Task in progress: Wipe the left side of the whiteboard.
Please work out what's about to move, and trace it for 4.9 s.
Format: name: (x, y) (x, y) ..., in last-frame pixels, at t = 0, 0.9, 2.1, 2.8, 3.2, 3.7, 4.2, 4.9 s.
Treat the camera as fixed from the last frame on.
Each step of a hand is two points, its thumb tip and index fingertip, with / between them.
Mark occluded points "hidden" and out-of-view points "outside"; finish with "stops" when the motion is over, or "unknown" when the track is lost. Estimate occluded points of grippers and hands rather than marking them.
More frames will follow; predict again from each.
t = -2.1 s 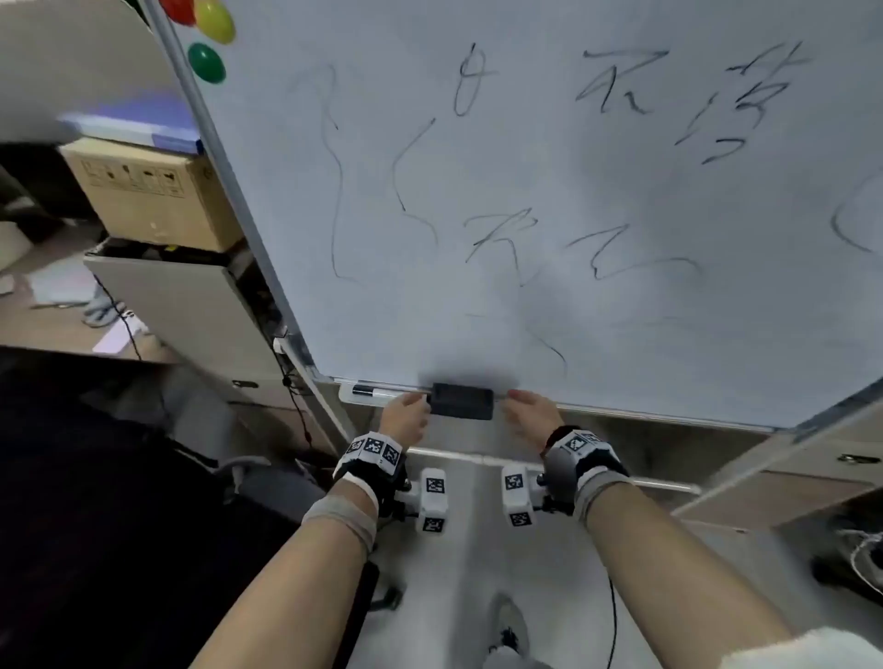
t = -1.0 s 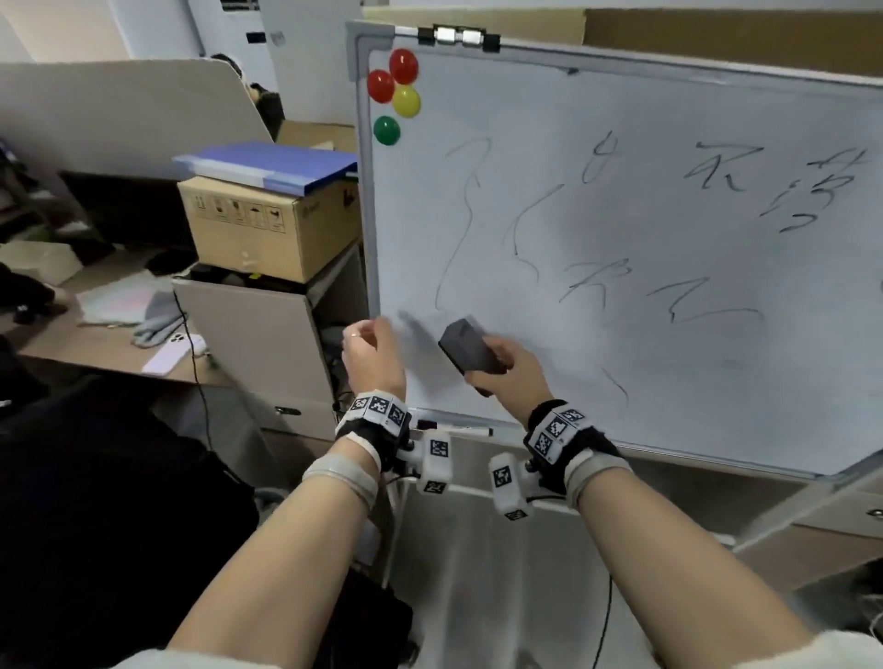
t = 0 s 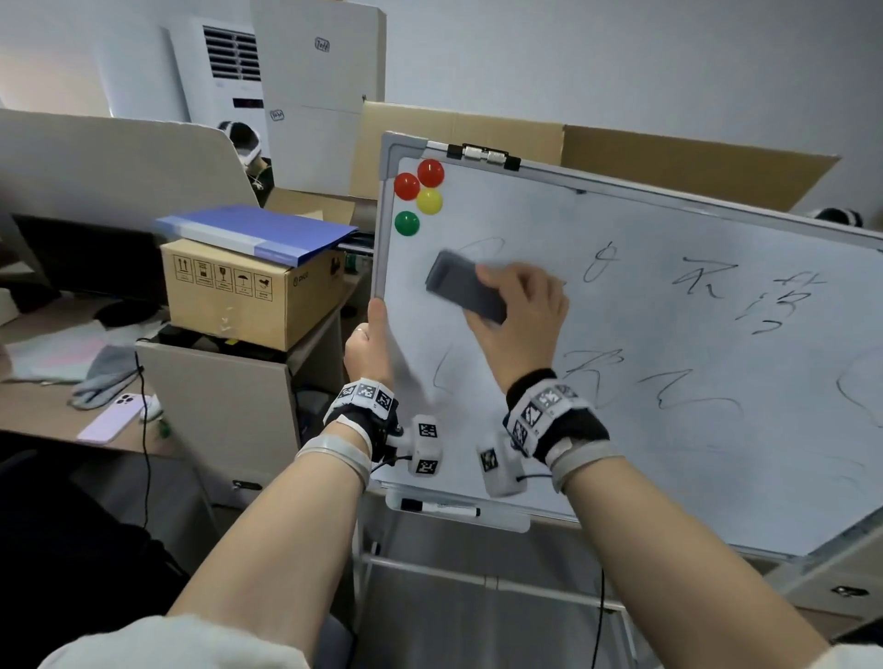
dark gray board eraser: (469, 287) (496, 240) (464, 398) (450, 338) (441, 394) (558, 269) (550, 287) (599, 247)
left hand: (374, 301)/(374, 344) (372, 303)/(387, 339) (373, 381)/(375, 402) (358, 376)/(372, 387) (354, 377)/(362, 394) (386, 261)/(395, 283) (376, 267)/(386, 286) (466, 205)/(411, 166)
right hand: (471, 314)/(483, 277) (494, 270)/(515, 231) (472, 424)/(473, 390) (458, 363)/(465, 325) (449, 420)/(448, 383) (552, 296)/(581, 263) (553, 319)/(570, 283) (587, 271)/(624, 237)

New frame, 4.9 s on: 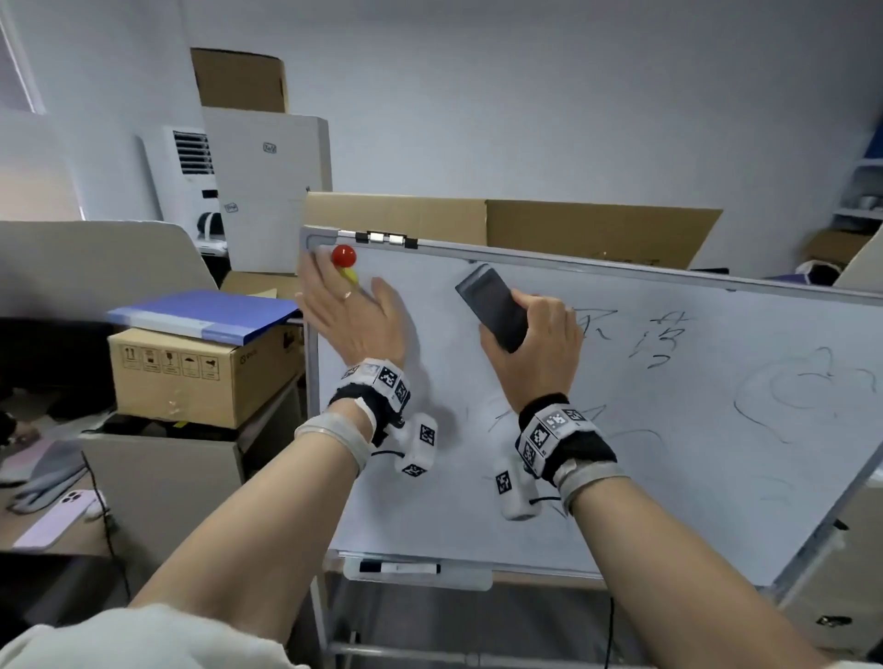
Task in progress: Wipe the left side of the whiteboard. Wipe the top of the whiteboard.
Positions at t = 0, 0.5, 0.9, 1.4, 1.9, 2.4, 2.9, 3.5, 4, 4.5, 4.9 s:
dark gray board eraser: (495, 308) (522, 306) (562, 311) (588, 331) (594, 321) (640, 332) (596, 353) (737, 339) (847, 344) (706, 342) (721, 353)
left hand: (374, 282)/(322, 253) (459, 248)/(450, 249) (451, 245)/(454, 247) (448, 250)/(453, 247) (532, 245)/(529, 256) (602, 263)/(596, 260) (591, 262)/(592, 253) (602, 254)/(594, 252) (725, 271)/(716, 264) (710, 273)/(708, 254) (711, 273)/(708, 255)
right hand: (488, 329)/(514, 297) (506, 323)/(539, 311) (538, 327)/(576, 322) (564, 339)/(605, 343) (577, 339)/(612, 325) (629, 355)/(660, 338) (592, 383)/(615, 355) (713, 347)/(747, 350) (824, 350)/(856, 356) (690, 362)/(720, 348) (705, 368)/(737, 359)

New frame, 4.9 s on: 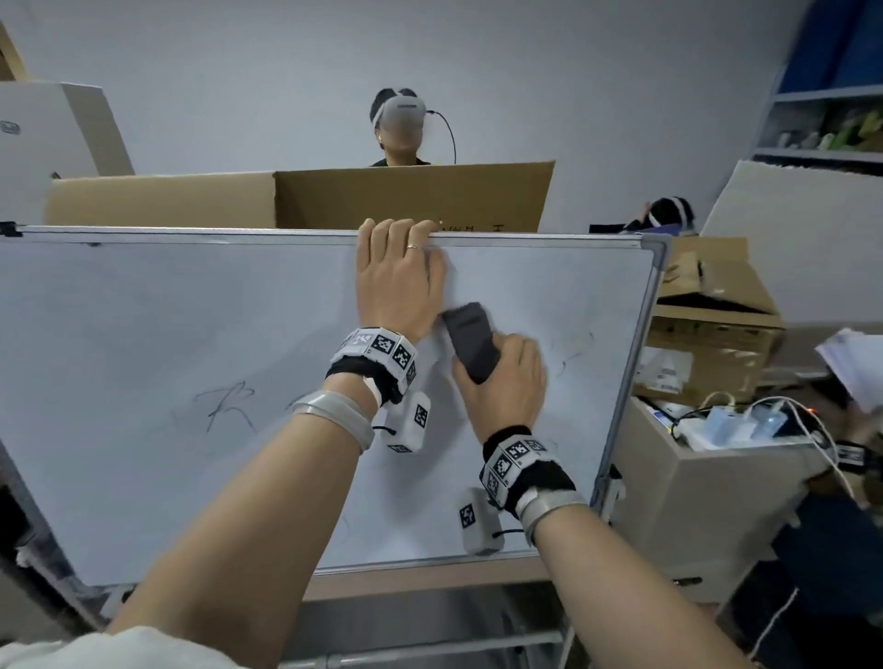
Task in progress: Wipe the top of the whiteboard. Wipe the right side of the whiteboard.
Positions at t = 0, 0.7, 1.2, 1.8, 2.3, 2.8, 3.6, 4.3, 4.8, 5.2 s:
dark gray board eraser: (472, 342) (559, 351) (421, 361) (577, 370) (471, 374) (384, 382) (495, 397) (218, 402) (301, 388) (190, 396)
left hand: (427, 249)/(429, 226) (432, 261)/(428, 229) (349, 266)/(340, 229) (389, 254)/(353, 228) (356, 261)/(343, 229) (255, 270)/(235, 228) (267, 257)/(240, 227) (46, 380)/outside (74, 407)/(25, 402) (57, 416)/(6, 400)
right hand: (454, 362)/(491, 347) (535, 360)/(571, 357) (408, 384)/(441, 363) (556, 374)/(582, 380) (447, 379)/(470, 392) (359, 394)/(390, 393) (473, 401)/(490, 412) (195, 420)/(234, 406) (268, 396)/(305, 400) (183, 421)/(206, 393)

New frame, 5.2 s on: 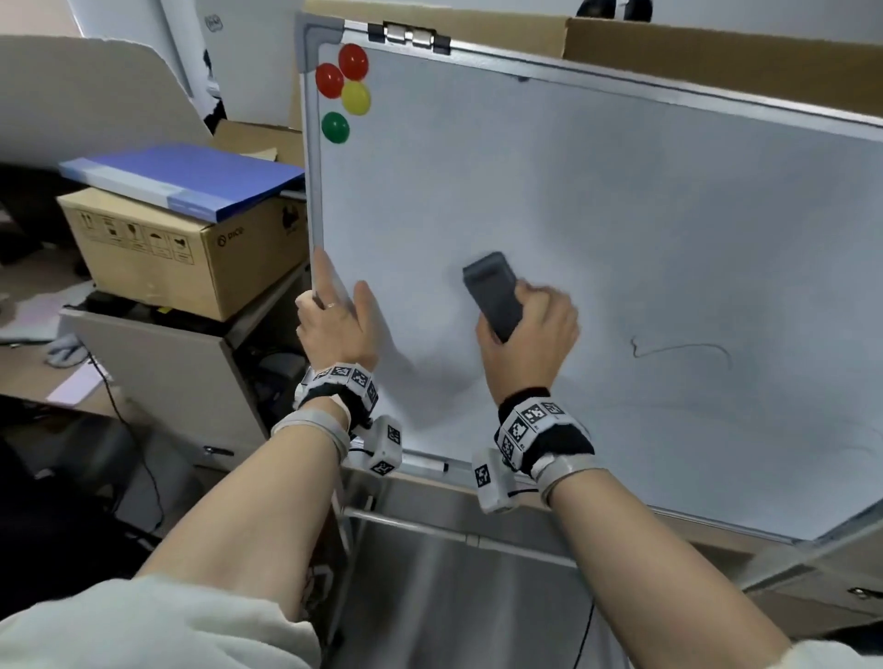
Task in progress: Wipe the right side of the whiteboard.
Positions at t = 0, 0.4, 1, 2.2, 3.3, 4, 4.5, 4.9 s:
dark gray board eraser: (497, 295) (495, 291) (491, 354) (533, 372) (591, 393) (570, 457) (539, 471) (562, 384)
left hand: (358, 285)/(311, 257) (359, 298)/(318, 270) (361, 306)/(318, 284) (435, 383)/(403, 386) (477, 389)/(432, 392) (486, 429)/(454, 428) (468, 435)/(448, 433) (467, 426)/(460, 428)
right hand: (485, 321)/(516, 296) (487, 320)/(518, 288) (496, 381)/(502, 346) (538, 398)/(541, 349) (599, 415)/(603, 375) (584, 484)/(578, 446) (561, 482)/(544, 456) (580, 408)/(577, 368)

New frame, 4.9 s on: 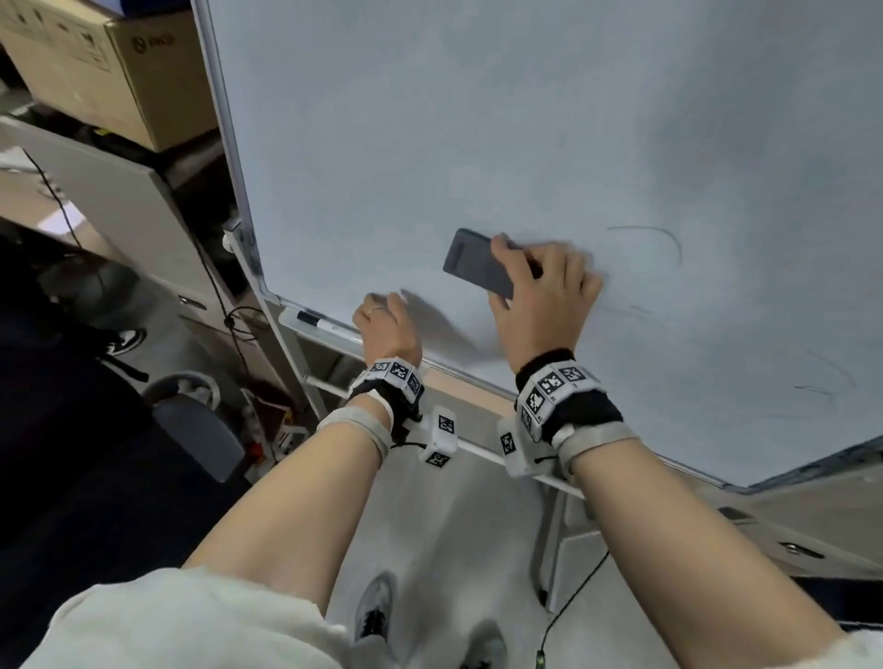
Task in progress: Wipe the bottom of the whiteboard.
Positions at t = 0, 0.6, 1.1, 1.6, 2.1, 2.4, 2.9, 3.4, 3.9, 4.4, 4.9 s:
dark gray board eraser: (486, 265) (607, 222) (585, 326) (625, 355) (694, 309) (716, 309) (756, 355) (753, 444) (791, 399) (779, 398) (653, 452)
left hand: (390, 300)/(389, 304) (441, 288)/(396, 275) (488, 293)/(436, 283) (523, 316)/(469, 300) (562, 305)/(480, 291) (553, 304)/(480, 292) (618, 323)/(539, 315) (662, 374)/(592, 364) (632, 395)/(575, 386) (619, 388)/(567, 382) (565, 404)/(525, 396)
right hand: (503, 296)/(505, 246) (608, 260)/(637, 208) (591, 358)/(600, 313) (630, 385)/(644, 345) (690, 341)/(727, 300) (712, 342)/(748, 299) (764, 389)/(784, 342) (766, 475)/(768, 432) (796, 425)/(829, 390) (782, 428)/(813, 393) (671, 473)/(672, 443)

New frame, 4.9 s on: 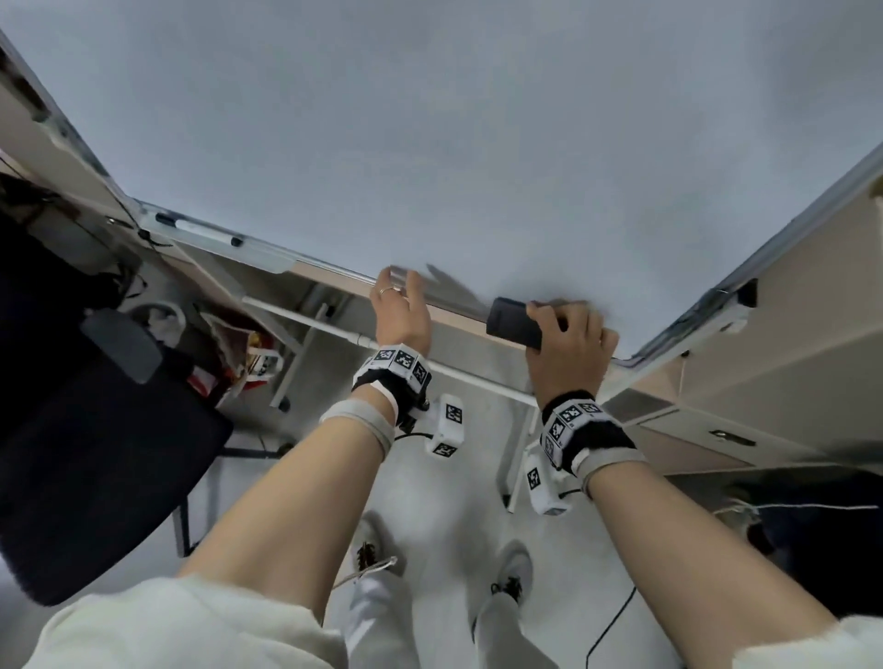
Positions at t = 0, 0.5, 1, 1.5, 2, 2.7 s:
dark gray board eraser: (520, 324) (504, 289) (377, 131) (255, 149) (228, 178) (247, 247)
left hand: (414, 274)/(387, 273) (383, 265)/(352, 264) (304, 240)/(284, 230) (194, 172)/(186, 165) (166, 165)/(174, 155) (172, 216)/(153, 167)
right hand: (542, 347)/(536, 312) (520, 318)/(515, 275) (402, 178)/(391, 108) (277, 192)/(263, 134) (247, 217)/(234, 165) (261, 266)/(260, 237)

